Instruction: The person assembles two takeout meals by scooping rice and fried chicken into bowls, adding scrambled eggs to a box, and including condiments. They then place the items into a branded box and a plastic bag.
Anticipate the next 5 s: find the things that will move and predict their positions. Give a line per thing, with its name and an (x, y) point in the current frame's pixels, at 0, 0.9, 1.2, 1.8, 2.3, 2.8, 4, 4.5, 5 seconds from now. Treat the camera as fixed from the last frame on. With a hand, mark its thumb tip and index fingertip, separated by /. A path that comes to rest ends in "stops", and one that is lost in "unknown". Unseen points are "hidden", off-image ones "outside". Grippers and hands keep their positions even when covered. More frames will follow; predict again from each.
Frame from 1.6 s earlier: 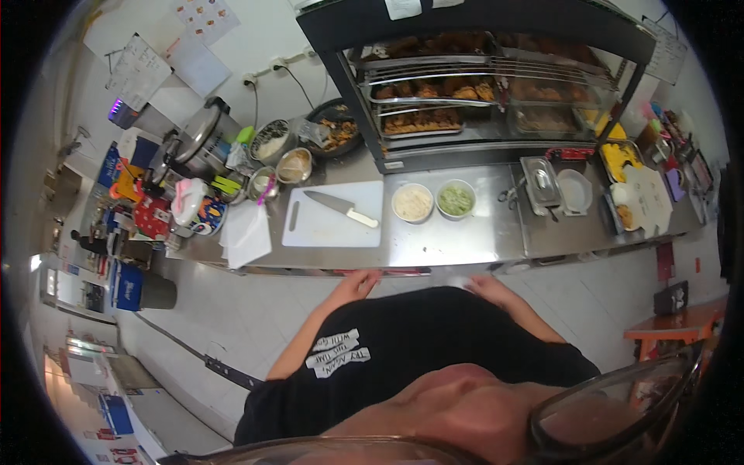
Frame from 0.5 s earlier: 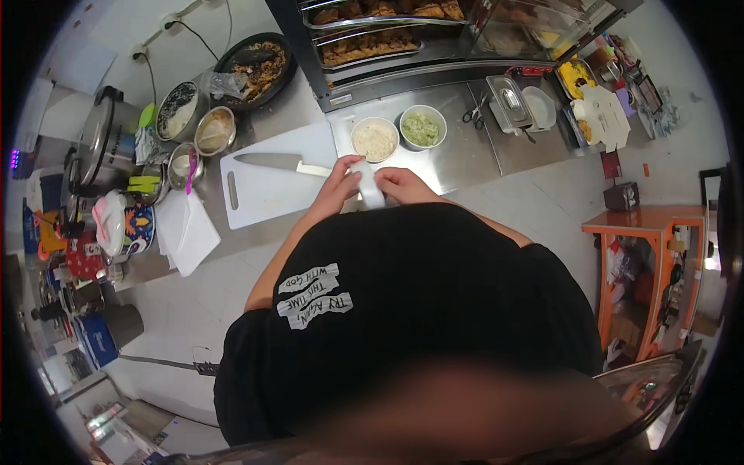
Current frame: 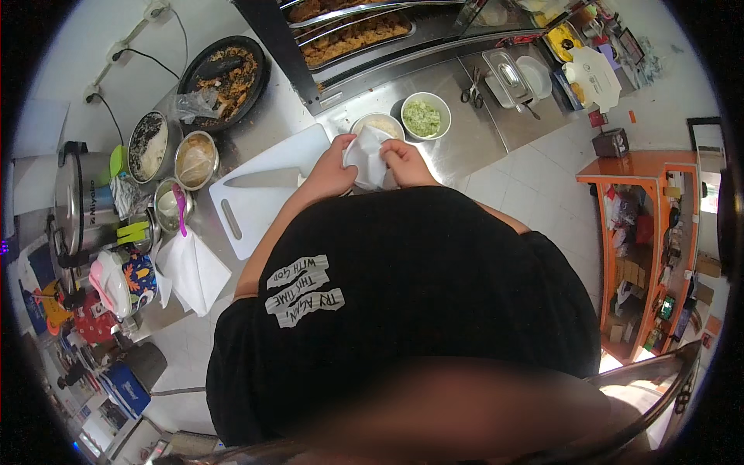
white paper bowl of rice: (378, 126) (378, 126) (378, 126) (378, 126) (378, 126) (372, 140) (382, 136) stops
white divided bowl insert: (364, 159) (381, 137) (383, 135) (376, 137) (378, 136) (365, 139) (383, 134) stops
white divided bowl insert: (373, 157) (427, 113) (425, 112) (422, 117) (419, 114) (428, 116) stops
steel pan lid: (507, 77) (507, 77) (507, 77) (507, 77) (507, 77) (507, 77) (495, 80) (486, 79) (485, 87)
black serving spoon: (532, 112) (532, 112) (532, 112) (532, 112) (532, 112) (532, 112) (529, 107) (517, 90) (533, 92)
left hand: (354, 166)/(355, 139) (370, 137)/(353, 109) (390, 144)/(385, 113) (400, 151)/(395, 120) (391, 139)/(382, 112) (347, 140)/(344, 127) (487, 86)/(490, 83) (488, 94)/(481, 90) (519, 114)/(521, 122)
right hand: (380, 152)/(376, 156) (415, 142)/(417, 133) (405, 121)/(404, 99) (399, 127)/(399, 105) (398, 121)/(401, 97) (495, 117)/(495, 110) (518, 113)/(516, 108) (514, 110)/(511, 103) (533, 98)/(528, 97)

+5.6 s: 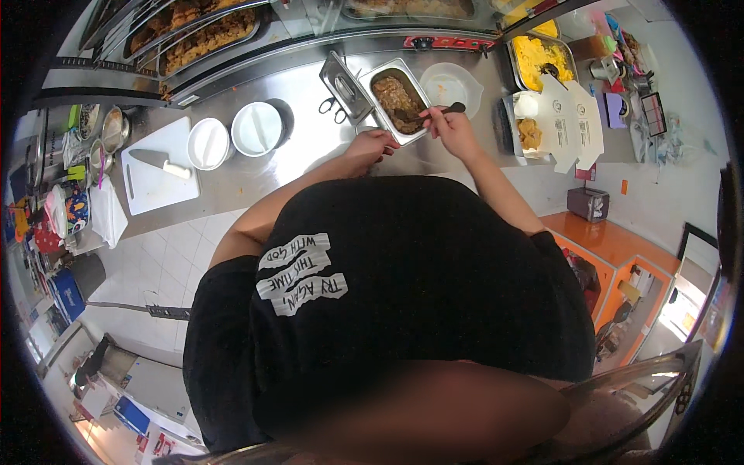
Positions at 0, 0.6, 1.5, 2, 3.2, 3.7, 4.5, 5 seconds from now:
white paper bowl of rice: (209, 144) (209, 144) (209, 144) (210, 144) (442, 89) stops
white divided bowl insert: (208, 143) (208, 143) (208, 143) (210, 143) (444, 89) stops
steel pan of brown stew: (398, 100) (396, 101) (390, 99) (394, 107) (394, 107) (394, 107) (376, 101) (376, 101)
clear round plastic container: (450, 90) (450, 90) (450, 90) (483, 82) (483, 85) (483, 85) (491, 87) (497, 86)
left hand: (391, 135)/(395, 146) (380, 128)/(381, 141) (370, 122)/(372, 129) (209, 159)/(234, 161) (416, 76)/(415, 64) (397, 80)/(386, 62) (358, 126)/(343, 102) (362, 126)/(343, 105)
right hand: (430, 109)/(421, 118) (460, 107)/(441, 107) (463, 113)/(480, 103) (496, 106)/(491, 105) (443, 126)/(451, 117) (422, 146)/(422, 132) (490, 107)/(505, 107) (463, 139)/(471, 132)

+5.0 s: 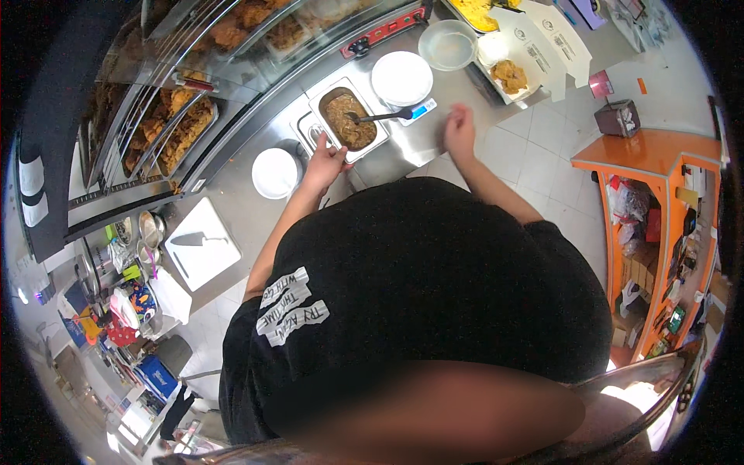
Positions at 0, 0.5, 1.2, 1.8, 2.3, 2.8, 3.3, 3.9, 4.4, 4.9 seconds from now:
steel pan of brown stew: (348, 119) (353, 118) (350, 117) (357, 114) stops
black serving spoon: (381, 116) (373, 119) (399, 126) (409, 119) (413, 123) (448, 84) (439, 90) (399, 115) (403, 120) (396, 117)
left hand: (346, 146)/(325, 134) (351, 149)/(334, 129) (351, 146)/(332, 125) (357, 143)/(338, 125) stops
right hand: (448, 114)/(454, 103) (374, 116)/(368, 117) (422, 129)/(407, 124) (433, 122)/(418, 117) (436, 124)/(421, 119) (478, 103)/(464, 93) (452, 104)/(444, 95) (411, 121)/(403, 119) (419, 120)/(405, 120) (404, 123)/(397, 121)

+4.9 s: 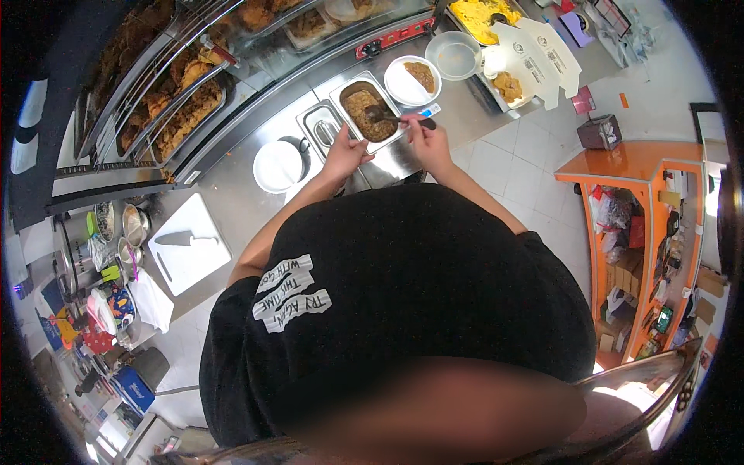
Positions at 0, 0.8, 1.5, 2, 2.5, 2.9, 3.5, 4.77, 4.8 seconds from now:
white paper bowl of rice: (413, 83) (413, 83) (413, 83) (413, 83) (413, 83) (413, 83) (413, 83) (477, 88) (477, 88)
white paper bowl of lettuce: (279, 166) (279, 166) (279, 166) (279, 166) (279, 166) (279, 166) (279, 166) (264, 168) (263, 166)
white divided bowl insert: (413, 80) (413, 80) (413, 80) (413, 80) (413, 80) (413, 80) (413, 80) (478, 86) (478, 86)
white divided bowl insert: (278, 166) (278, 166) (278, 166) (278, 166) (278, 166) (278, 166) (278, 166) (263, 168) (262, 166)
black serving spoon: (401, 119) (399, 114) (395, 100) (439, 85) (476, 89) (379, 130) (385, 138) stops
left hand: (366, 141)/(346, 123) (367, 142)/(347, 125) (368, 142)/(346, 124) (366, 141)/(343, 126) (367, 142)/(344, 127) (365, 141)/(345, 125) (351, 144)/(331, 132) (273, 181)/(278, 178) (272, 182)/(277, 177)
right hand: (413, 121)/(405, 120) (418, 112)/(404, 113) (423, 105)/(411, 103) (471, 103)/(460, 96) (497, 98)/(485, 92) (399, 139)/(393, 120) (455, 72)/(454, 81) (488, 103)/(480, 105) (487, 108)/(479, 110)

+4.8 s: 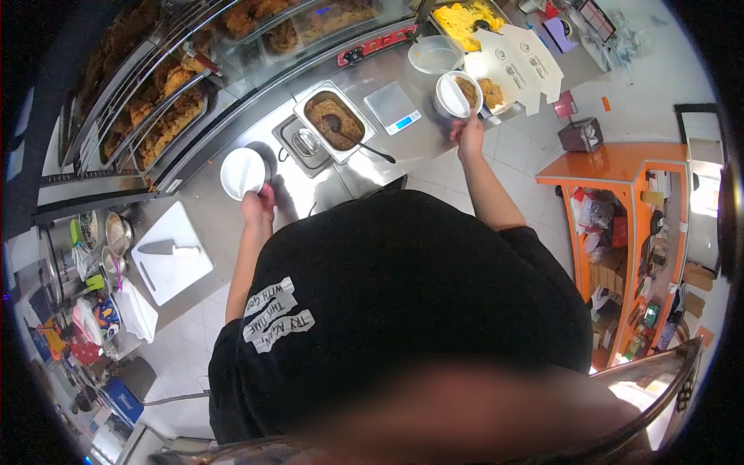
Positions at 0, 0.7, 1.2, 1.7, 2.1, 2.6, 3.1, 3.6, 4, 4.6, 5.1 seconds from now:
white paper bowl of lettuce: (244, 173) (393, 98) (386, 94) stops
white divided bowl insert: (243, 173) (393, 98) (387, 93) stops
clear plastic glove: hidden hidden hidden hidden (92, 211) (92, 211) (94, 196) (75, 259) (141, 270) (189, 231) (237, 212)
left hand: (253, 189)/(258, 184) (365, 93)/(365, 77) (335, 90)/(325, 73) (225, 250)/(220, 242) (147, 241)/(144, 240) (117, 182)/(118, 181) (119, 182)/(120, 180) (141, 234)/(132, 227) (206, 262)/(203, 243) (256, 188)/(249, 182) (288, 203)/(285, 205)
right hand: (468, 115)/(460, 116) (417, 135)/(419, 118) (421, 134)/(416, 117) (426, 129)/(427, 112) (455, 142)/(455, 131) (478, 195)/(475, 187) (480, 200)/(475, 193) (418, 208)/(417, 203) (205, 199)/(179, 167) (249, 170)/(235, 173) (254, 139)/(246, 142)

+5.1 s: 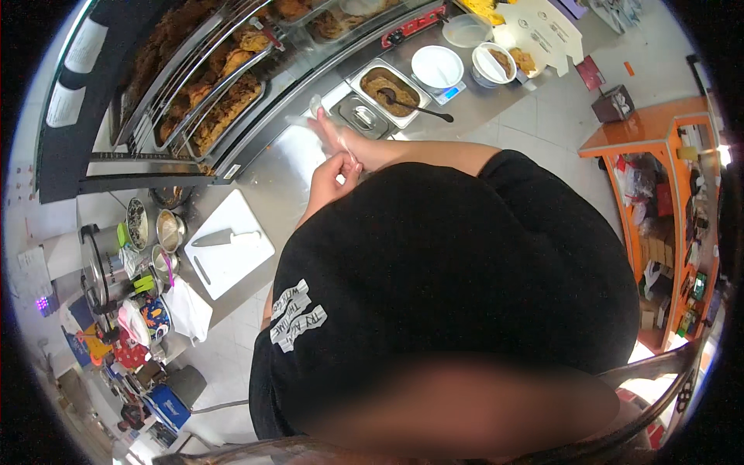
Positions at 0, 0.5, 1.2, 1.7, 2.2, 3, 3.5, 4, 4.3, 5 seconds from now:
clear plastic glove: (329, 130) (212, 158) (227, 157) (193, 149) (214, 127) (190, 170) (195, 154) (277, 87) (442, 29) (470, 51)
metal tray of fried chicken bites: (227, 114) (227, 114) (241, 122) (247, 119) stops
handful of fried chicken bites: hidden hidden hidden hidden hidden hidden (230, 125) (278, 78) (408, 33) (450, 63)
left hand: (357, 165)/(355, 168) (302, 167)/(302, 163) (303, 260)/(299, 252) (281, 182)/(275, 171) (254, 161)/(252, 154) (255, 158)/(258, 150) (256, 158)/(256, 150) (294, 169)/(292, 158) (307, 211)/(307, 202) (321, 216)/(322, 208)
right hand: (320, 108)/(307, 120) (232, 142)/(229, 129) (263, 141)/(260, 132) (220, 136)/(221, 113) (249, 112)/(241, 103) (246, 137)/(229, 149) (239, 127)/(222, 126) (286, 73)/(273, 60) (417, 29)/(398, 17) (452, 64)/(438, 56)

